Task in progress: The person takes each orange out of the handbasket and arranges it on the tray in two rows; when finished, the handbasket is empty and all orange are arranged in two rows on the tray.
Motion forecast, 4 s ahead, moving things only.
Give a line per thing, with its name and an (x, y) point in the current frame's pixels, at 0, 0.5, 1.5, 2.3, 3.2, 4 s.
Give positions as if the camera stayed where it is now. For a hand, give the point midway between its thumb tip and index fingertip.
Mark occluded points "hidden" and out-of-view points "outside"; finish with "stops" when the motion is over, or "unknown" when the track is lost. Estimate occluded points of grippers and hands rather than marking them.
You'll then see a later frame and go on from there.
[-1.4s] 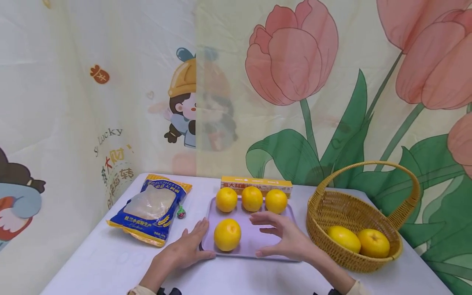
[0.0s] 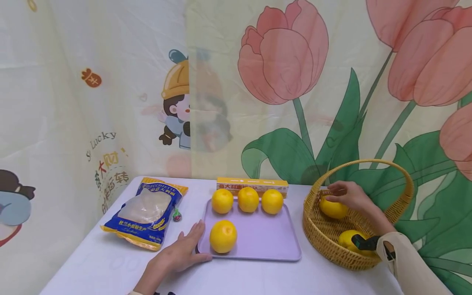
orange: (334, 206) (331, 210) (322, 208) (328, 200) (326, 207) (281, 219)
right hand: (328, 195) (340, 205) (325, 204) (329, 193) (330, 202) (282, 214)

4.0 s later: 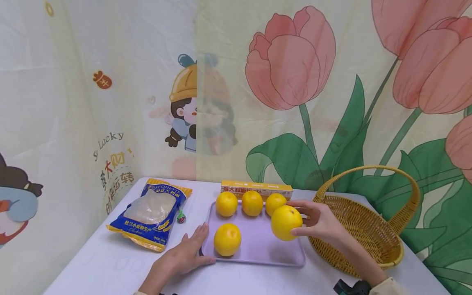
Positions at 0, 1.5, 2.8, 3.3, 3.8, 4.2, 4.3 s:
orange: (286, 223) (257, 239) stops
right hand: (287, 218) (254, 234) (254, 237) (262, 236) (304, 229) (321, 216) (322, 216)

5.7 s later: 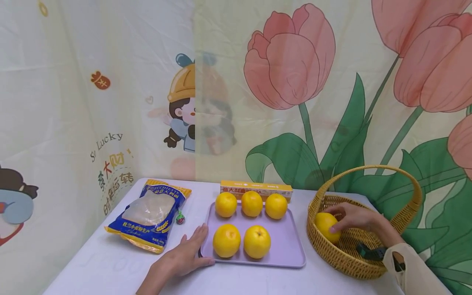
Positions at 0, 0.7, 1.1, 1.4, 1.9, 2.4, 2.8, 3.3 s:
orange: (327, 227) (332, 221) (332, 224) (317, 229) (297, 238) (289, 240) (288, 240) hidden
right hand: (324, 223) (332, 218) (332, 221) (315, 226) (294, 236) (287, 239) (286, 239) unknown

